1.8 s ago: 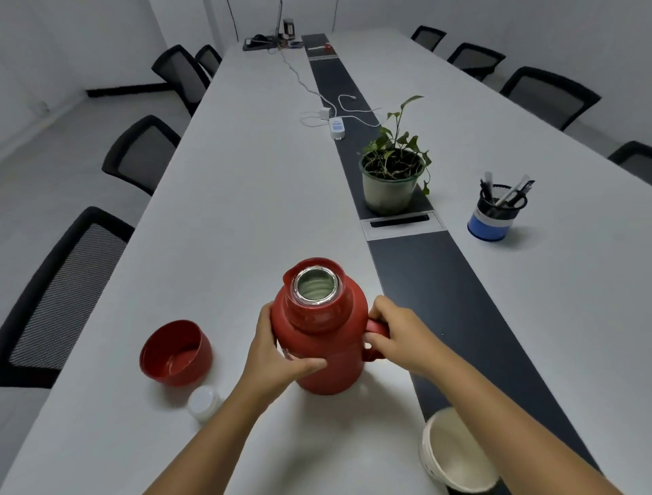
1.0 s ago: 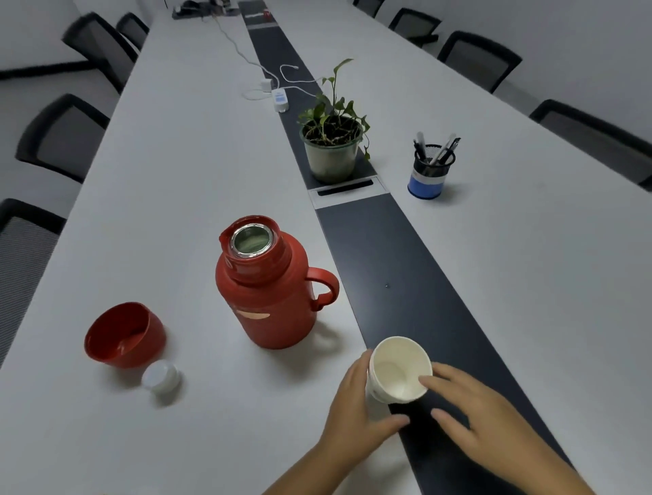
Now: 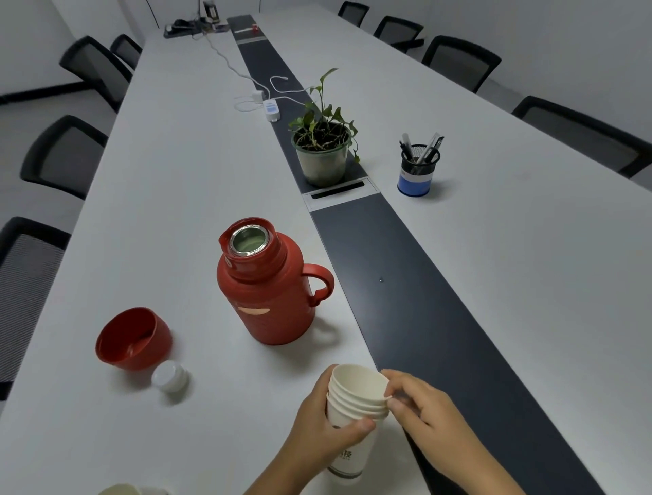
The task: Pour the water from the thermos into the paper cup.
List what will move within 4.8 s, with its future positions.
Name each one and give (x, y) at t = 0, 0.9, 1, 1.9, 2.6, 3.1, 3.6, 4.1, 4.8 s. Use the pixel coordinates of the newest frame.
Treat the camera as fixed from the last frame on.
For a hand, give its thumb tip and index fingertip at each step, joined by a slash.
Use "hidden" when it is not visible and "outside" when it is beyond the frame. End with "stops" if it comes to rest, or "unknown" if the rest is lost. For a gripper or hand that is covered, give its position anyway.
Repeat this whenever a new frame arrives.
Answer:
red thermos: (267, 285) (267, 285) (267, 285) (267, 285) (267, 285) (267, 285) (270, 300) (307, 436) outside
stack of white paper cups: (356, 418) (405, 343) (414, 342) stops
white paper cup: hidden (505, 417) (505, 424) (231, 463) (223, 475) stops
left hand: (374, 424)/(361, 378) (433, 372)/(396, 325) (440, 367)/(402, 323) outside outside (235, 334)/(197, 313) (267, 334)/(242, 271) (300, 472)/(256, 368) outside
right hand: (384, 396)/(381, 405) (489, 436)/(538, 415) (483, 447)/(532, 407) outside/(222, 410) outside/(232, 413) (306, 293)/(320, 268) (314, 309)/(323, 315) (343, 422)/(372, 442) outside

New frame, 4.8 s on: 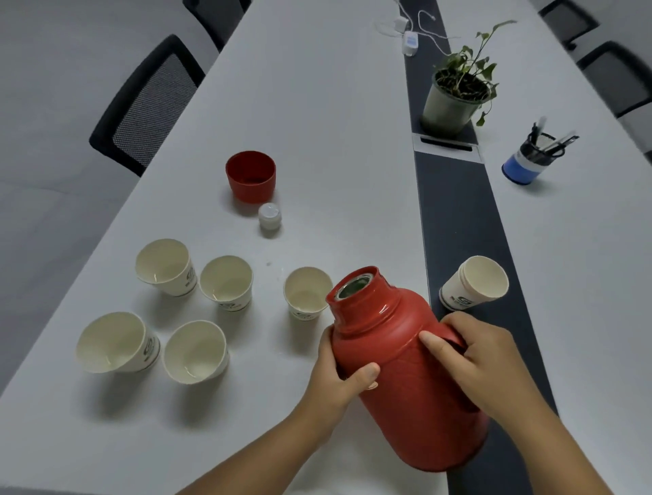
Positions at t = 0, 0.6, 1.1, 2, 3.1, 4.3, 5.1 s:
red thermos: (404, 369) (394, 361) (396, 359) (396, 356) (398, 355) (403, 191) (398, 191)
left hand: (384, 372)/(360, 324) (361, 360)/(346, 324) (359, 357)/(346, 326) (356, 356)/(350, 328) (361, 354)/(350, 324) (413, 207)/(408, 148) (426, 245)/(415, 222)
right hand: (416, 332)/(438, 348) (388, 313)/(415, 327) (381, 306)/(409, 317) (377, 301)/(409, 316) (381, 301)/(415, 316) (438, 203)/(441, 204) (486, 269)/(491, 249)

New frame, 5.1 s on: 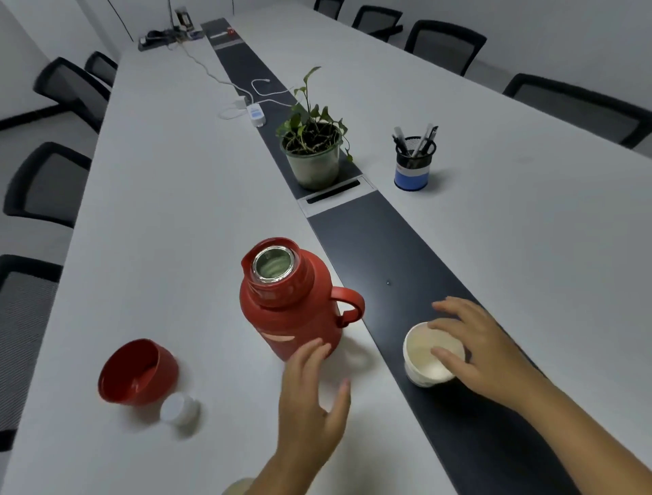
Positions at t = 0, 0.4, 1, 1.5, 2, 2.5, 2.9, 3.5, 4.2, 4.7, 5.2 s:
red thermos: (290, 302) (290, 302) (290, 302) (290, 302) (290, 302) (290, 302) (290, 302) (290, 302) (290, 302) (290, 302) (288, 325)
stack of white paper cups: (432, 355) (423, 381) outside outside (418, 404) (420, 365) (423, 360) stops
white paper cup: hidden hidden hidden hidden (537, 398) (556, 471) outside outside outside stops
left hand: (344, 375)/(323, 343) (442, 428)/(418, 361) outside/(376, 470) outside/(391, 460) (436, 446)/(389, 355) (444, 402)/(410, 351) outside outside outside (283, 381)/(224, 343) (293, 356)/(254, 296)
right hand: (427, 346)/(419, 315) (442, 402)/(434, 389) outside outside (536, 425)/(585, 440) outside/(574, 423) outside/(420, 494) outside outside (335, 329)/(341, 290) (331, 322)/(342, 327)

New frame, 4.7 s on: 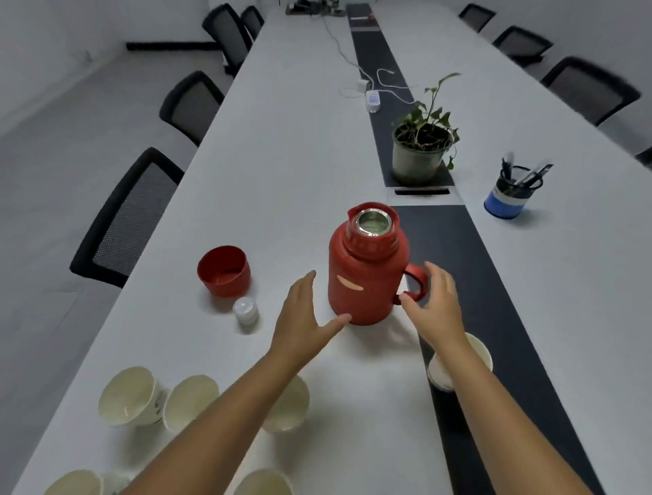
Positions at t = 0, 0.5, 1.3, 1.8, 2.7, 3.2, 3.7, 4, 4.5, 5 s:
red thermos: (368, 265) (364, 275) outside outside outside outside outside outside outside outside
left hand: (349, 312)/(312, 267) (368, 295)/(350, 240) outside outside outside outside outside outside outside outside
right hand: (400, 295)/(415, 267) (397, 289)/(411, 293) outside outside outside outside outside outside outside outside

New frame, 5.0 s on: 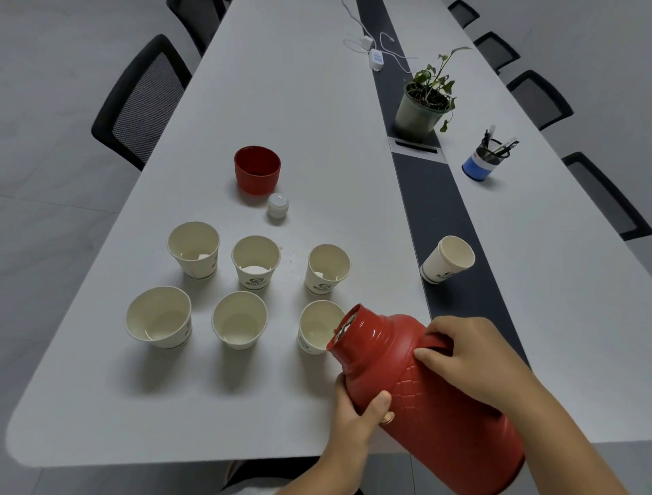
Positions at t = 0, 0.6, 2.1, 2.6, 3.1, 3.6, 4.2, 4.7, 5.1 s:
red thermos: (425, 396) (417, 376) (396, 170) stops
stack of white paper cups: (447, 259) (447, 259) (447, 259) (447, 259) (467, 256) (484, 287) (502, 276) (492, 305) (484, 250)
left hand: (396, 403)/(371, 365) (422, 418)/(369, 330) (410, 184)/(396, 138) (454, 281)/(449, 244) (479, 267)/(465, 242) (492, 306)/(483, 279) (492, 311)/(492, 270) (472, 320)/(471, 303) (467, 286)/(457, 250)
right hand: (408, 340)/(419, 341) (451, 379)/(452, 364) (424, 178)/(424, 175) (478, 272)/(467, 256) (482, 269)/(488, 264) (484, 308)/(501, 299) (501, 295)/(505, 296) (527, 311)/(530, 299) (498, 315)/(530, 315)

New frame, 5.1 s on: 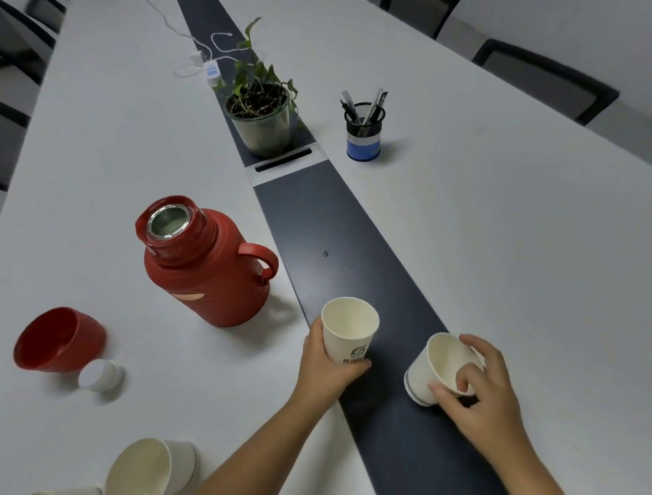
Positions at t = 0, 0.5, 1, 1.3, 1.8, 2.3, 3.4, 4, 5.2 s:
red thermos: (204, 265) (204, 265) (204, 265) (204, 265) (204, 265) (204, 265) (145, 281) outside outside
stack of white paper cups: (348, 330) (369, 297) (347, 322) stops
white paper cup: (442, 368) (434, 380) (320, 398) (256, 427) stops
left hand: (369, 364)/(338, 315) (392, 329)/(360, 289) (291, 487)/(273, 474) outside outside (194, 401)/(171, 376) (158, 366)/(96, 256) outside outside
right hand: (427, 386)/(459, 388) (412, 420)/(452, 347) (310, 443)/(316, 382) (253, 469)/(250, 407) (250, 469)/(245, 408) (290, 341)/(284, 319) (219, 282)/(247, 290) outside outside

